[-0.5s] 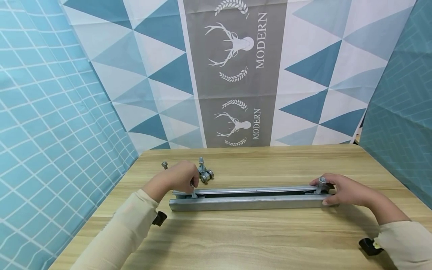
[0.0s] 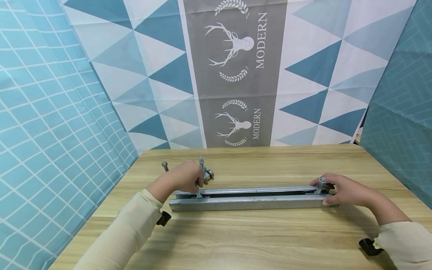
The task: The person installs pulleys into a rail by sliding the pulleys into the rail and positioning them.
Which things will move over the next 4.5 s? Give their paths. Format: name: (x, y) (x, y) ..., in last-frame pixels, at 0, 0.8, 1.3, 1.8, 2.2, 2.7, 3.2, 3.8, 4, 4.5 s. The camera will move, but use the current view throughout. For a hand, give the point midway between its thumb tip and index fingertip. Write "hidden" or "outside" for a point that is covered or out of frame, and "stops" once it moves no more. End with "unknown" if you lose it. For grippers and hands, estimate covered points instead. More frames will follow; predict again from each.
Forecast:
metal four-wheel pulley with bolt: (199, 194) (209, 194) (216, 194) (223, 194) (227, 194) (233, 193) (239, 194) (246, 194) (248, 194) (251, 194)
left hand: (192, 189) (202, 183) (209, 187) (217, 187) (222, 186) (226, 185) (234, 183) (241, 183) (243, 183) (246, 182)

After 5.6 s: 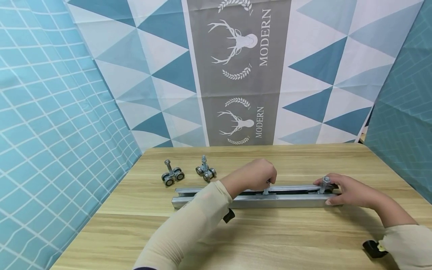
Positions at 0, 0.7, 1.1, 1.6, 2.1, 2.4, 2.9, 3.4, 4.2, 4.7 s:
metal four-wheel pulley with bolt: (266, 192) (273, 191) stops
left hand: (263, 181) (272, 179) (274, 180) (273, 181) (274, 186) (271, 183) (248, 178) (225, 170) (206, 159) (202, 160)

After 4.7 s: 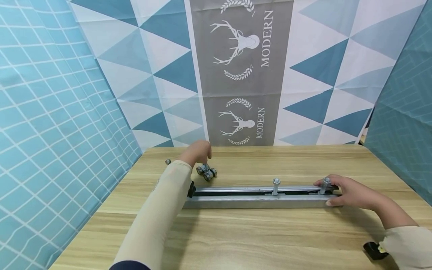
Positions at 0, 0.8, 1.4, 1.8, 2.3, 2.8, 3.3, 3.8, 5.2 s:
metal four-wheel pulley with bolt: (207, 171) (207, 171) (206, 172) (200, 172) (184, 174) (167, 181) (159, 189) (163, 194) (171, 195)
left hand: (203, 160) (202, 163) (200, 164) (193, 164) (173, 164) (158, 173) (151, 181) (153, 186) (161, 187)

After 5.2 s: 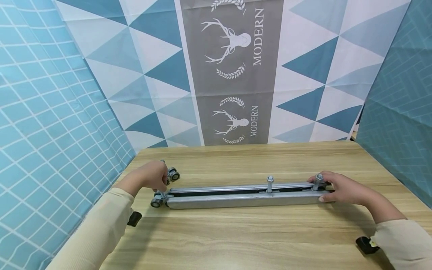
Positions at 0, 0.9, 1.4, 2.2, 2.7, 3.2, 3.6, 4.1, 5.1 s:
metal four-wheel pulley with bolt: (163, 197) (174, 194) (178, 194) (187, 193) (194, 193) (202, 193) (206, 192) (212, 192) (221, 192)
left hand: (155, 189) (169, 189) (173, 189) (180, 187) (189, 188) (195, 188) (201, 187) (211, 189) (219, 189)

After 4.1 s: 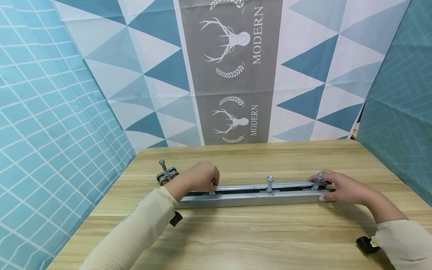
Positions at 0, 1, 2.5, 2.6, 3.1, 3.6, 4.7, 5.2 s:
metal four-wheel pulley with bolt: (212, 192) (221, 191) (225, 190) stops
left hand: (210, 189) (218, 189) (223, 185) (220, 184) (201, 179) (182, 174) (160, 162) (161, 164)

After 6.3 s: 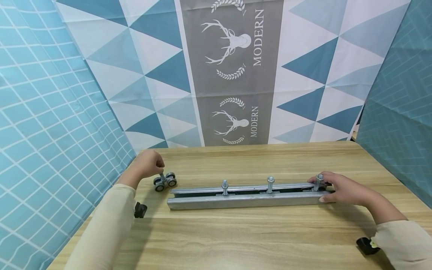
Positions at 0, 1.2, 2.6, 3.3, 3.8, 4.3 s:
metal four-wheel pulley with bolt: (164, 180) (153, 196) (163, 201) (172, 197) (177, 196) (181, 195)
left hand: (153, 171) (144, 185) (151, 189) (160, 188) (165, 189) (171, 189)

